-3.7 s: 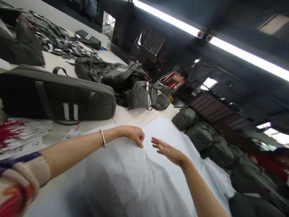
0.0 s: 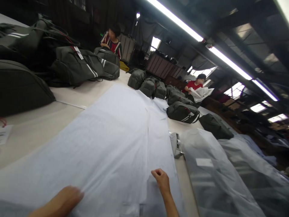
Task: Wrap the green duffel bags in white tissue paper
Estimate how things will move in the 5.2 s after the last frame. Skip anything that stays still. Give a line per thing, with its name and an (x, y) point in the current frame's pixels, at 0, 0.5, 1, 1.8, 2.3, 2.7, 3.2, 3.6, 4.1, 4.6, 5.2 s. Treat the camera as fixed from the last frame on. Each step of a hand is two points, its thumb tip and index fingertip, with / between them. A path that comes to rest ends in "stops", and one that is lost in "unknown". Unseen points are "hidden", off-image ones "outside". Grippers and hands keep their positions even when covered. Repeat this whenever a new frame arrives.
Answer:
translucent white wrapping sheet: (115, 160) (126, 144) (132, 130) (132, 122) (138, 122) (138, 122) (134, 120) (131, 119) (130, 120) (130, 118) (127, 120)
right hand: (152, 171)/(153, 175) (157, 162)/(160, 168) (151, 135)/(150, 139) (157, 114)/(159, 113) (151, 124)/(154, 121) (154, 123)/(154, 124) (143, 120)/(143, 121) (140, 118)/(139, 118) (143, 116)/(142, 115) (151, 100)/(151, 100) (136, 119)/(137, 115)

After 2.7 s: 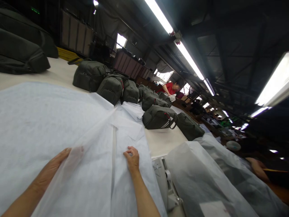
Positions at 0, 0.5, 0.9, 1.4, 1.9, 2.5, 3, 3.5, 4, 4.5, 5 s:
translucent white wrapping sheet: (90, 163) (64, 182) (56, 176) (63, 172) (62, 167) (42, 185) (41, 185) (35, 181) (34, 190) (39, 183) (39, 181)
right hand: (126, 152)/(127, 153) (97, 164)/(98, 167) (93, 154)/(90, 156) (102, 144)/(101, 142) (116, 110)/(117, 109) (81, 161)/(87, 148) (80, 147)/(84, 142) (93, 139)/(93, 140) (89, 171)/(85, 159) (81, 178)/(81, 163) (79, 180)/(78, 165)

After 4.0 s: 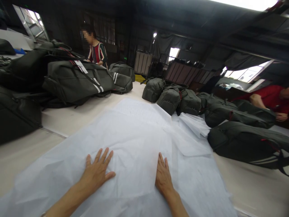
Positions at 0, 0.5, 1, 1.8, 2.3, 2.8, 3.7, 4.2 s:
translucent white wrapping sheet: (129, 163) (130, 160) (131, 159) (132, 159) (134, 158) (135, 158) (135, 164) (144, 164)
left hand: (110, 170)/(112, 153) (110, 169)/(111, 153) (108, 169)/(109, 153) (121, 155)/(121, 149) (150, 154)/(151, 143) (153, 154)/(151, 141) (153, 153)/(152, 141) (152, 149)/(152, 140)
right hand: (154, 170)/(151, 157) (150, 172)/(149, 159) (149, 173)/(148, 159) (155, 171)/(148, 157) (152, 169)/(148, 156) (153, 171)/(151, 156) outside/(227, 213) outside

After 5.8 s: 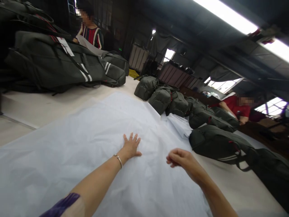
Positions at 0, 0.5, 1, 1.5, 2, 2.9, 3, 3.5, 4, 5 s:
translucent white wrapping sheet: (117, 163) (115, 149) (118, 149) (109, 176) hidden hidden hidden hidden hidden hidden
strip of clear tape: (167, 160) (146, 130) (145, 127) (152, 130) stops
right hand: (171, 156)/(171, 161) (144, 130)/(148, 130) (145, 122)/(149, 118) (159, 167)/(158, 161) unknown

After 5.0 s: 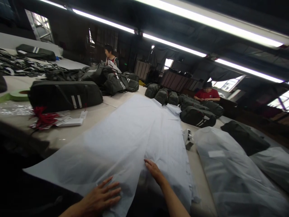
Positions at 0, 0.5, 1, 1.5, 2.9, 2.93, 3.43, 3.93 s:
translucent white wrapping sheet: (126, 160) (128, 159) (132, 153) (136, 142) (145, 145) (146, 145) (144, 144) (138, 140)
strip of clear tape: hidden hidden hidden hidden (193, 138) (194, 139) (184, 140) (155, 119)
left hand: (108, 207)/(119, 201) (110, 210)/(116, 210) (143, 158)/(147, 152) (143, 153)/(148, 147) (141, 152)/(145, 146) (141, 152)/(145, 146) (142, 153)/(147, 146) (142, 158)/(145, 149)
right hand: (145, 163)/(143, 160) (144, 159)/(146, 149) (140, 165)/(140, 154) (149, 138)/(151, 132) (193, 138)/(193, 141) (193, 139)/(194, 142) (184, 141)/(184, 143) (154, 121)/(154, 120)

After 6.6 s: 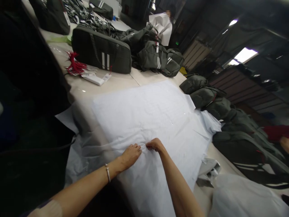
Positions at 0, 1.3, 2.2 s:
translucent white wrapping sheet: (138, 148) (136, 147) (140, 138)
left hand: (138, 154)/(140, 155) (137, 156)/(140, 154) (138, 142)/(142, 137)
right hand: (147, 146)/(149, 146) (165, 141)/(164, 144) (174, 131)/(174, 130)

